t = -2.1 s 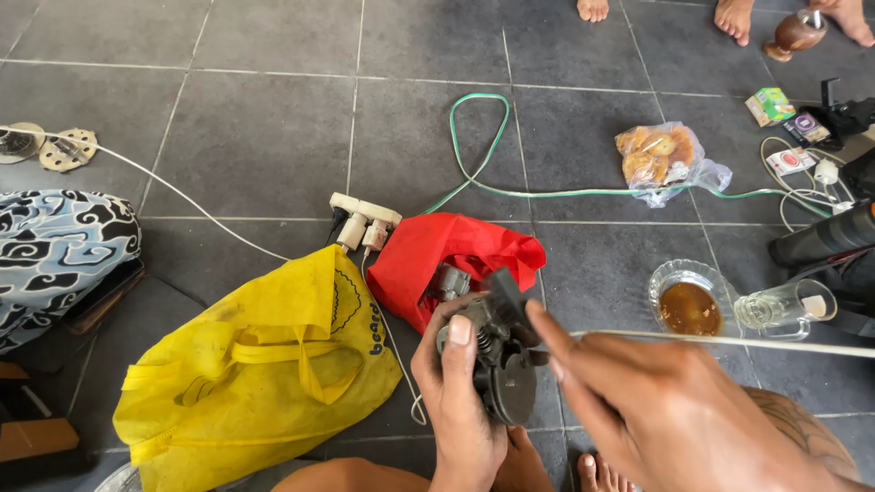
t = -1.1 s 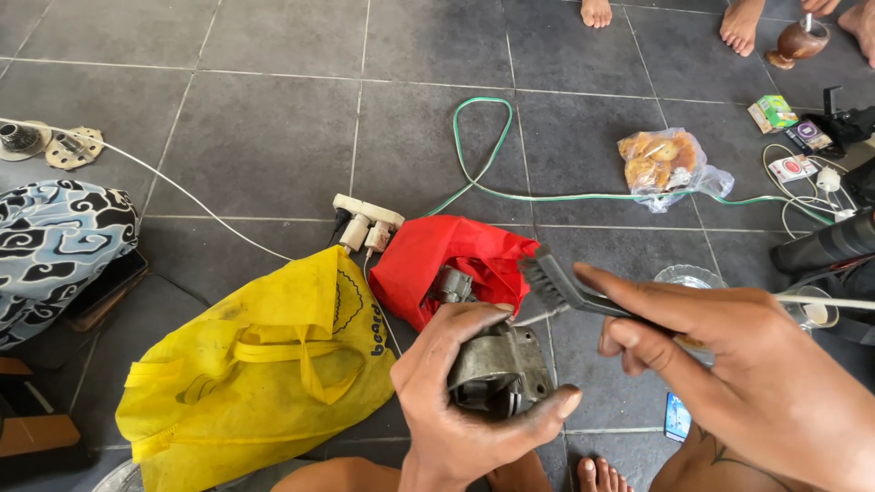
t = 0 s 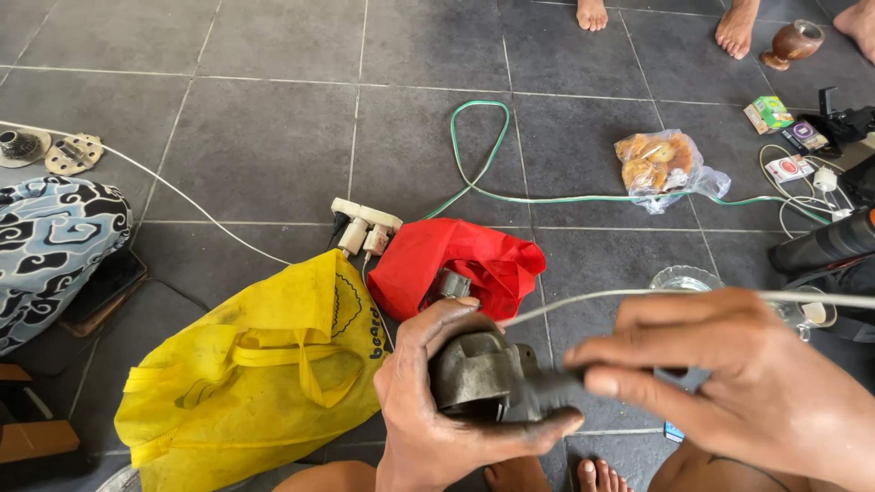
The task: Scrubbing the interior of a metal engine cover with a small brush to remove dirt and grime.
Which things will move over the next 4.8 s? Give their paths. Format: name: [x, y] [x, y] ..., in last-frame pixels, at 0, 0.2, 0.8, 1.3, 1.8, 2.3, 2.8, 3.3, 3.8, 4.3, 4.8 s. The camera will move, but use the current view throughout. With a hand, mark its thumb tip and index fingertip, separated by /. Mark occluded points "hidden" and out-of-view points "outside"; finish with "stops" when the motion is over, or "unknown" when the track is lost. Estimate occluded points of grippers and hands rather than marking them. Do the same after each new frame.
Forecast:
small black brush: [571, 383] [568, 391] [596, 343] [583, 369] [580, 388] [589, 380] [596, 366] [596, 369] [598, 372] [597, 378] [604, 375]
left hand: [577, 423]/[466, 310] [574, 420]/[454, 301] [586, 429]/[451, 313] [576, 423]/[453, 316] [577, 431]/[445, 308] [576, 431]/[440, 303] [569, 429]/[431, 306] [569, 422]/[428, 300] [571, 419]/[431, 300] [573, 423]/[449, 307] [574, 421]/[453, 314]
right hand: [595, 387]/[556, 354] [596, 392]/[553, 364] [605, 359]/[571, 326] [603, 378]/[567, 347] [607, 398]/[571, 367] [615, 389]/[580, 371] [614, 376]/[591, 342] [616, 378]/[601, 334] [619, 381]/[611, 340] [613, 384]/[603, 351] [624, 385]/[611, 352]

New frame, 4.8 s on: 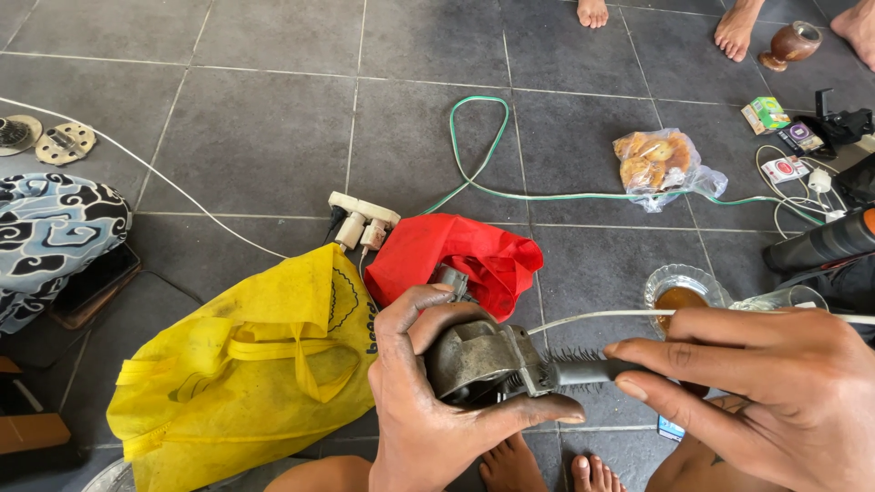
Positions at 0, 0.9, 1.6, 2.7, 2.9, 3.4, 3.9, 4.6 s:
gray metal engine cover: [483, 362] [484, 362] [485, 362] [502, 377] [500, 379] [507, 394] stops
small black brush: [607, 370] [605, 372] [600, 373] [588, 362] [592, 345] [608, 357] [596, 385] [597, 421]
left hand: [576, 417]/[455, 307] [575, 416]/[430, 297] [576, 420]/[431, 297] [586, 452]/[458, 302] [585, 468]/[454, 307] [589, 456]/[467, 328] [607, 483]/[461, 323] [600, 462]/[464, 328]
right hand: [626, 380]/[614, 348] [623, 384]/[606, 351] [621, 386]/[595, 359] [604, 378]/[574, 348] [611, 360]/[587, 329] [622, 367]/[598, 335] [620, 403]/[589, 361] [619, 428]/[591, 387]

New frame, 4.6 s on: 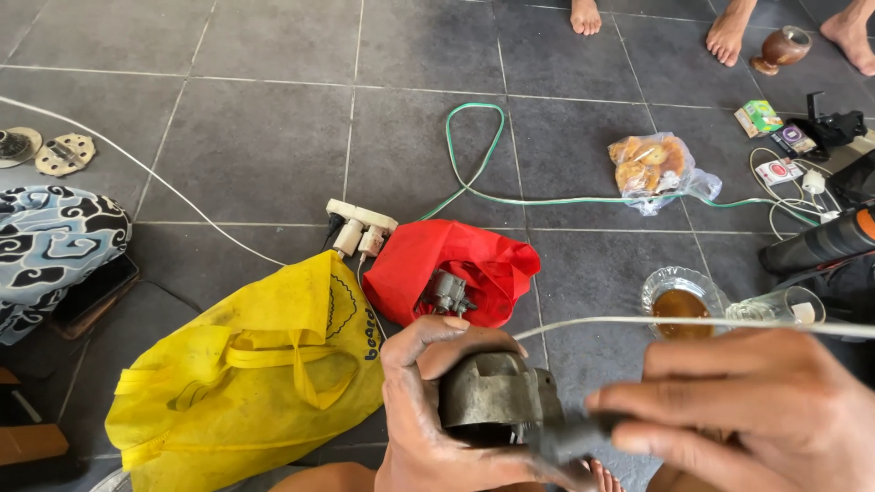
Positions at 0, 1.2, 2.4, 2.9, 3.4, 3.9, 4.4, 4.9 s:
gray metal engine cover: [498, 398] [497, 386] [486, 368] [473, 367] [457, 364] [463, 368] [465, 362] [466, 372]
small black brush: [591, 426] [584, 405] [609, 345] [534, 427] [540, 386] [536, 431] [539, 431] [556, 383]
left hand: [595, 468]/[458, 336] [587, 474]/[455, 335] [473, 365]/[457, 296] [394, 317]/[467, 304] [381, 352]/[420, 296] [399, 359]/[420, 308] [411, 345]/[418, 307] [394, 361]/[426, 308]
right hand: [612, 434]/[584, 393] [604, 416]/[575, 385] [616, 351]/[595, 293] [578, 443]/[521, 409] [565, 424]/[537, 377] [570, 458]/[555, 416] [583, 467]/[556, 436] [570, 416]/[558, 387]

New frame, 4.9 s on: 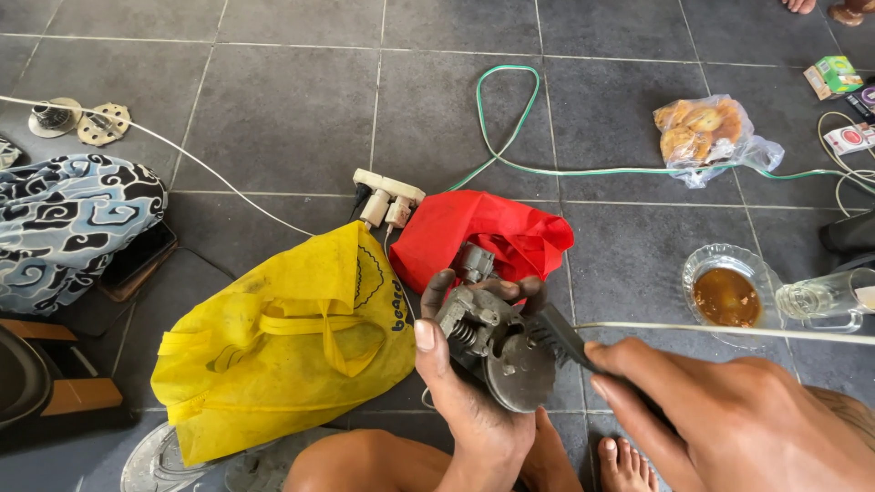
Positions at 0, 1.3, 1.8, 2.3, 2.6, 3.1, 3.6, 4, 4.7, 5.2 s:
gray metal engine cover: [495, 344] [540, 356] [528, 348] [476, 332] [456, 326] [482, 331] [526, 348] [514, 339] [491, 330] [496, 335]
small black brush: [591, 359] [604, 345] [584, 335] [501, 310] [486, 302] [518, 316] [575, 336] [573, 352] [567, 351] [563, 336]
left hand: [421, 331]/[454, 278] [523, 336]/[515, 277] [491, 318]/[503, 273] [423, 313]/[466, 261] [396, 309]/[446, 258] [433, 305]/[460, 256] [490, 315]/[516, 268] [479, 302]/[506, 268] [515, 320]/[474, 276] [556, 345]/[463, 288]
right hand: [605, 394]/[593, 363] [613, 369]/[601, 344] [591, 362]/[584, 335] [526, 403]/[521, 330] [504, 397]/[506, 323] [545, 374]/[533, 333] [586, 364]/[575, 329] [596, 383]/[573, 346] [584, 376]/[565, 370] [565, 355]/[564, 364]

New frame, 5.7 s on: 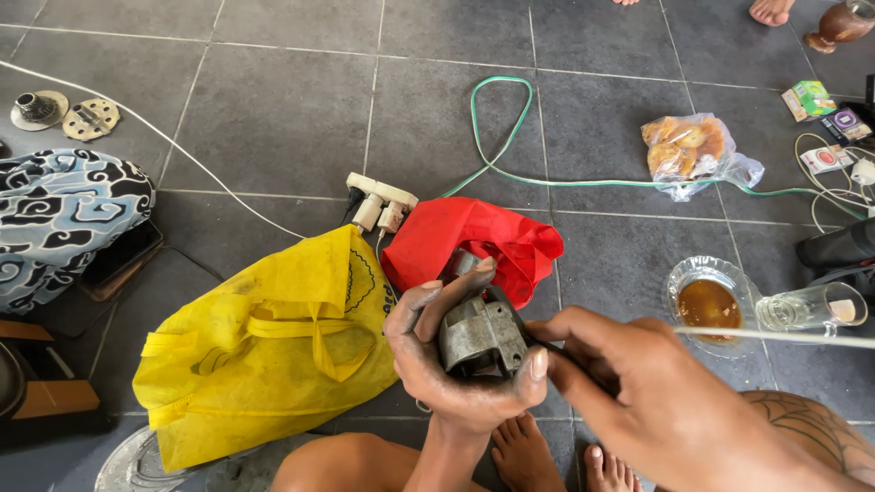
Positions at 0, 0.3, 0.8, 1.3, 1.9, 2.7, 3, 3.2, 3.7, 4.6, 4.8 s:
gray metal engine cover: [480, 338] [476, 331] [481, 330] [463, 326] [463, 327] [480, 326] [479, 324] [471, 323] [479, 319] [470, 318] [462, 316]
small black brush: [544, 343] [553, 341] [554, 340] [545, 341] [541, 351] [542, 328] [549, 349] [545, 337] [543, 331] [539, 314] [531, 321]
left hand: [544, 352]/[438, 293] [537, 347]/[437, 284] [540, 334]/[443, 291] [503, 338]/[434, 272] [506, 331]/[429, 275] [528, 327]/[444, 281] [518, 315]/[444, 281] [506, 313]/[440, 274] [442, 279]/[450, 258] [404, 276]/[460, 267] [400, 273]/[466, 256]
right hand: [542, 366]/[527, 360] [569, 355]/[548, 375] [541, 357]/[531, 347] [569, 349]/[544, 356] [552, 360]/[521, 367] [553, 344]/[538, 346] [547, 363]/[533, 358] [554, 347]/[530, 357] [547, 351]/[522, 327] [546, 327]/[522, 304] [540, 344]/[515, 310]

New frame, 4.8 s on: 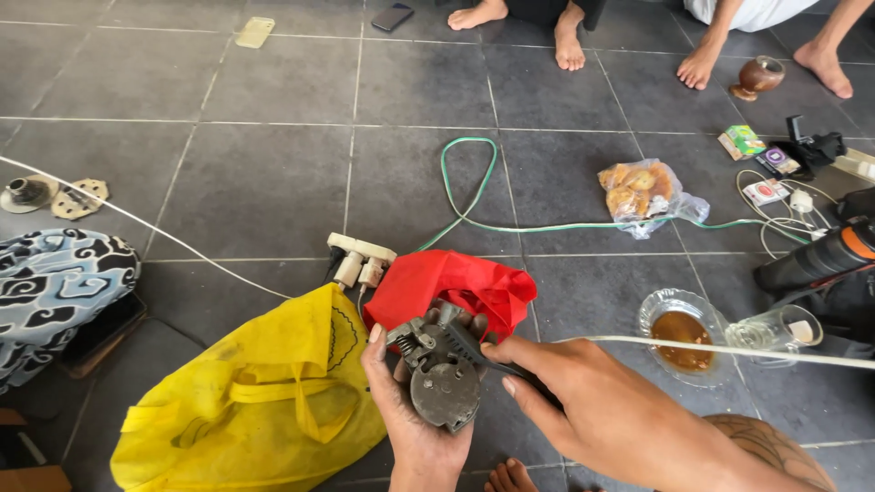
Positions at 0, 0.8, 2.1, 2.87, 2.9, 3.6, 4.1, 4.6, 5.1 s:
gray metal engine cover: [437, 365] [454, 375] [424, 347] [448, 358] [448, 358] [450, 331] stops
small black brush: [498, 365] [522, 376] [509, 365] [515, 386] [515, 385] [525, 372] stops
left hand: [377, 329]/[438, 309] [394, 331]/[449, 319] [369, 326]/[409, 300] [388, 332]/[437, 318] [386, 332]/[436, 318] [415, 330]/[448, 307] [401, 332]/[426, 301] [410, 336]/[434, 304] [407, 336]/[430, 303]
right hand: [507, 386]/[483, 356] [535, 394]/[511, 377] [532, 383]/[518, 363] [531, 397]/[510, 378] [531, 397]/[508, 373] [561, 407]/[515, 366] [550, 406]/[507, 364] [550, 405]/[506, 365] [550, 403]/[514, 361]

